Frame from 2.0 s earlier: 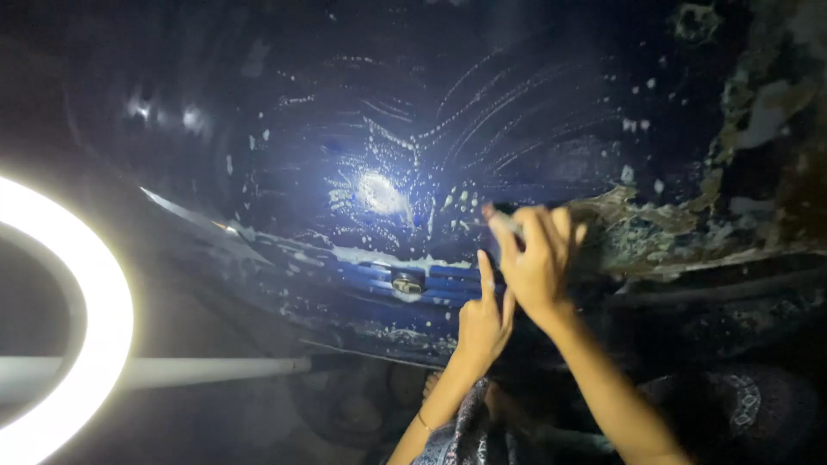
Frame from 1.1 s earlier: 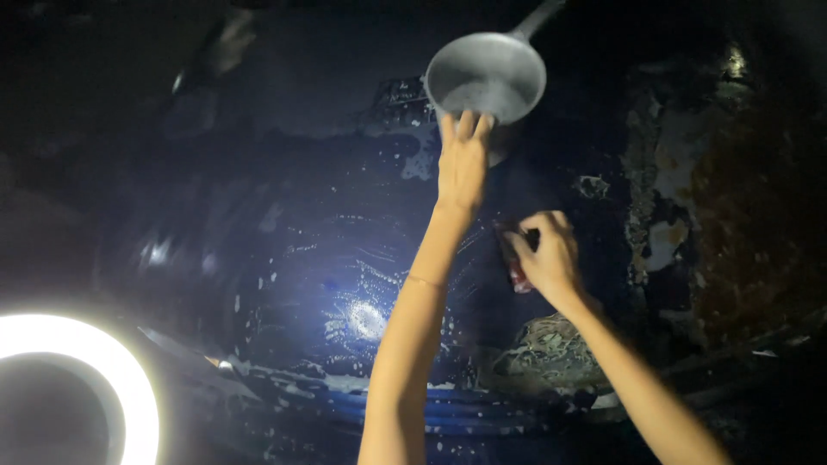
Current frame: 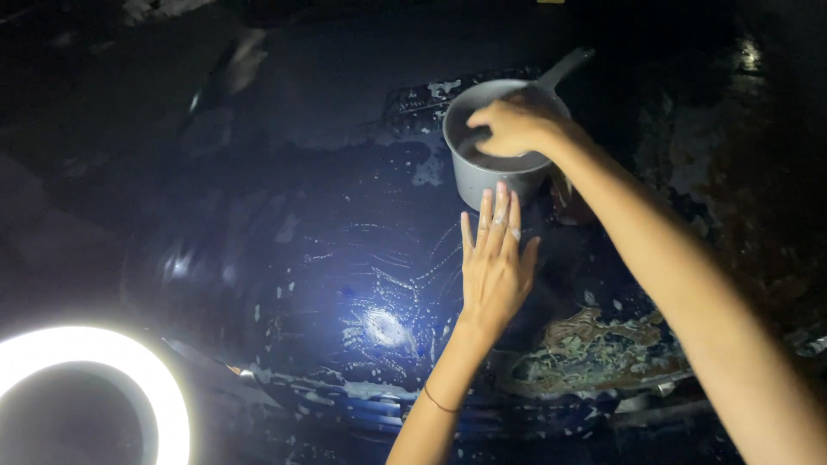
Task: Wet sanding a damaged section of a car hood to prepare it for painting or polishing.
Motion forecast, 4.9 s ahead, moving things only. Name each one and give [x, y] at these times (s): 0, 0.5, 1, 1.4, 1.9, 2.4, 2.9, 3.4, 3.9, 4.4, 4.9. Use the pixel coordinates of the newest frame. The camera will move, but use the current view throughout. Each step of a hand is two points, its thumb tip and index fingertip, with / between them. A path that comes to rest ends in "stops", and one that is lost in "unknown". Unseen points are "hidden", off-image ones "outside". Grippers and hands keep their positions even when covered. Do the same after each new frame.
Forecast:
yellow-green sponge: hidden [495, 139] [495, 78] [556, 160] [563, 290] [528, 336] [581, 279] [580, 308] [578, 304] [577, 300] [616, 296]
left hand: [533, 241]/[515, 194] [539, 226]/[511, 176] [520, 216]/[484, 168] [530, 277]/[487, 225] [507, 322]/[468, 271] [476, 327]/[440, 283] [458, 353]/[429, 317] [475, 351]/[454, 318] [476, 361]/[461, 330] [467, 365]/[452, 334] [464, 366]/[449, 335]
right hand: [477, 144]/[466, 125] [445, 113]/[476, 117] [487, 54]/[500, 56] [532, 134]/[534, 136] [541, 288]/[554, 244] [497, 310]/[510, 320] [567, 270]/[581, 261] [561, 318]/[556, 296] [515, 297]/[526, 310] [566, 275]/[569, 292] [476, 303]/[479, 280]

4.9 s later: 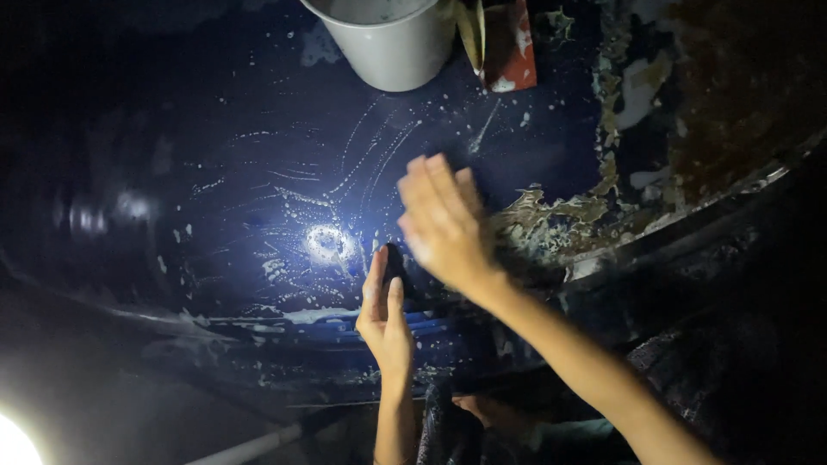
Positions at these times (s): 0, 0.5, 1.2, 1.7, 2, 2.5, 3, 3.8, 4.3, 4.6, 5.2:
yellow-green sponge: [561, 169] [610, 156] [463, 238] hidden hidden hidden hidden [470, 218] [458, 201] [483, 172] [544, 100]
left hand: [398, 280]/[376, 250] [395, 280]/[373, 252] [395, 281]/[374, 251] [395, 280]/[373, 249] [396, 281]/[373, 251] [397, 283]/[374, 254] [376, 287]/[361, 272] [382, 292]/[362, 287] [386, 292]/[366, 283] [389, 289]/[368, 280] [400, 224]/[377, 189]
right hand: [402, 207]/[400, 180] [591, 138]/[601, 125] [430, 213]/[440, 231] [453, 202]/[443, 193] [463, 246]/[455, 233] [508, 199]/[526, 170] [477, 241]/[468, 229] [451, 201]/[459, 206] [460, 181]/[451, 157] [420, 276]/[414, 254] [544, 59]/[559, 46]

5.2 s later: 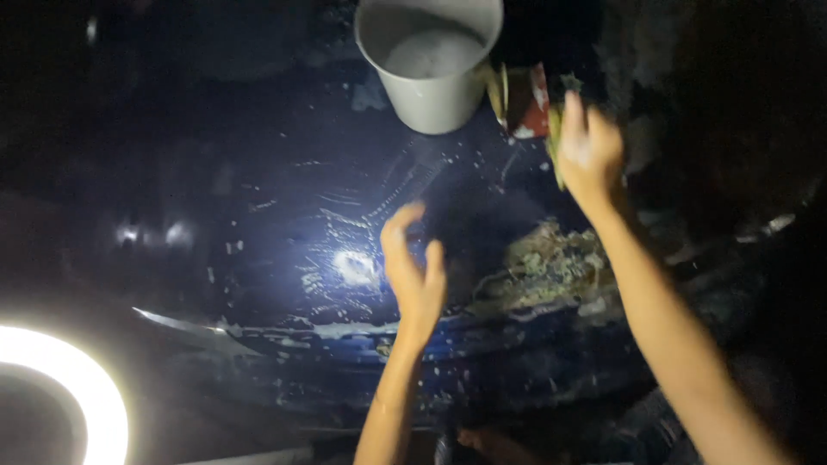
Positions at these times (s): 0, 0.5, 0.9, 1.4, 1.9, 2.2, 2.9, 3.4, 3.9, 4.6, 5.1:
folded red sandpaper: [521, 101] [521, 101] [512, 106] [534, 290] [546, 322] [580, 283] [573, 230] [555, 253] [572, 201] [562, 211] [552, 267]
yellow-green sponge: [561, 145] [436, 60] stops
left hand: [434, 244]/[417, 211] [446, 151]/[447, 72] [464, 180]/[431, 112] [548, 336]/[528, 303] [539, 329]/[533, 311] [537, 324]/[503, 296] [528, 305]/[531, 272] [526, 299]/[528, 266] [523, 306]/[525, 269] [528, 302]/[518, 268] [529, 300]/[521, 266]
right hand: [560, 114]/[573, 104] outside [514, 135]/[506, 101] [577, 314]/[578, 307] [539, 340]/[563, 287] [572, 278]/[571, 261] [564, 216]/[584, 237] [548, 242]/[565, 249] [567, 190]/[587, 204] [558, 198]/[575, 214] [548, 257]/[561, 275]

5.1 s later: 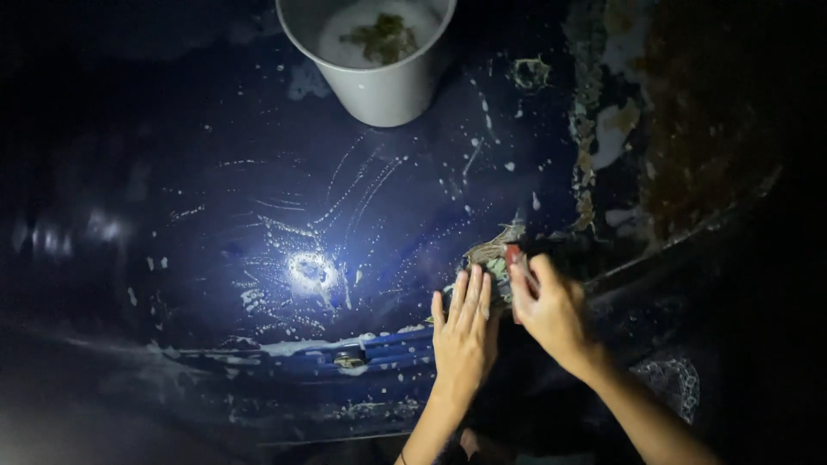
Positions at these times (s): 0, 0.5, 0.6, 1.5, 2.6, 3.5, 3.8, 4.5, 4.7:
folded red sandpaper: [519, 275] [526, 237] [525, 247] [522, 255] [518, 287] [522, 278] [517, 277] [556, 240] [563, 230]
right hand: [515, 265]/[530, 286] [521, 228]/[535, 238] [516, 232]/[535, 263] [519, 251]/[534, 271] [517, 278]/[529, 291] [520, 276]/[524, 269] [525, 280]/[528, 277] [518, 268]/[514, 271] [526, 256]/[518, 255]

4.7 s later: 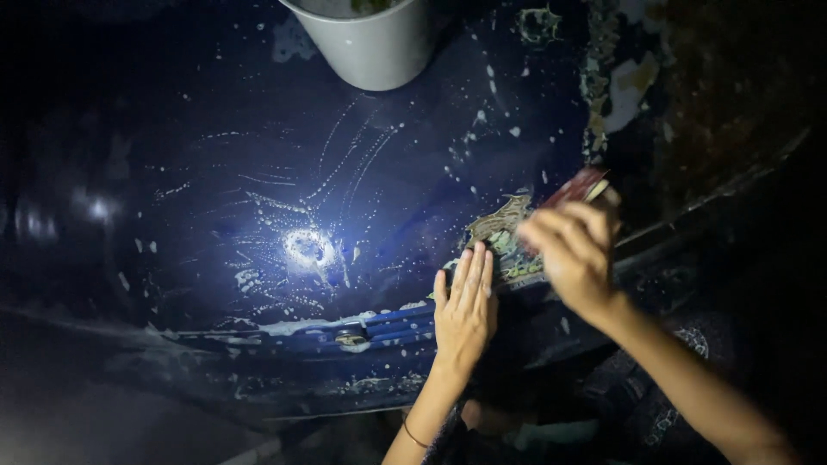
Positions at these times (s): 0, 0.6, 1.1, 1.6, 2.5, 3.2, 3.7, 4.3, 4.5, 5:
folded red sandpaper: [570, 200] [545, 222] [556, 213] [550, 219] [569, 200] [567, 205] [565, 208] [608, 157] [618, 154] [591, 187]
left hand: [487, 287]/[491, 252] [490, 287]/[492, 253] [488, 285]/[483, 254] [488, 286]/[485, 254] [488, 287]/[484, 255] [487, 284]/[484, 254] [487, 286]/[483, 254] [555, 274]/[496, 215] [575, 267]/[510, 205] [537, 278]/[476, 231]
right hand: [529, 228]/[521, 228] [512, 248]/[505, 248] [522, 240]/[512, 241] [515, 249]/[508, 248] [538, 216]/[517, 218] [528, 222]/[513, 227] [532, 229]/[517, 234] [598, 157]/[622, 136] [603, 155]/[622, 137] [571, 195]/[602, 169]

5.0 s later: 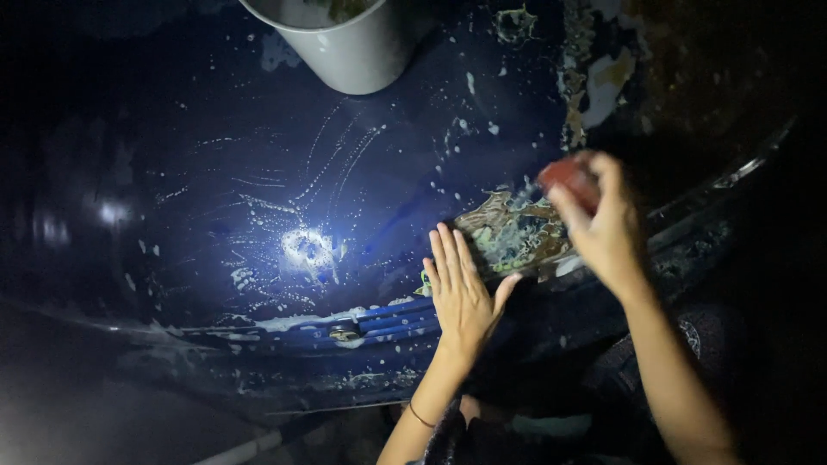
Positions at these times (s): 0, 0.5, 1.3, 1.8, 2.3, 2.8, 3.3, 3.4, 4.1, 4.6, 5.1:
folded red sandpaper: [571, 185] [498, 249] [477, 205] [483, 196] [505, 212] [520, 223] [519, 256] [518, 267] [517, 196] [517, 240] [521, 249]
left hand: [522, 275]/[461, 230] [508, 268]/[461, 235] [490, 275]/[465, 240] [490, 276]/[465, 241] [489, 276]/[466, 241] [466, 278]/[466, 243] [453, 281]/[461, 247] [455, 283]/[464, 250] stops
right hand: [551, 193]/[582, 166] [499, 255]/[507, 246] [473, 188]/[480, 183] [475, 176]/[486, 188] [495, 188]/[507, 197] [514, 206]/[522, 200] [516, 243]/[532, 257] [507, 253]/[528, 269] [504, 166]/[531, 194] [503, 217]/[527, 242] [510, 224]/[533, 250]

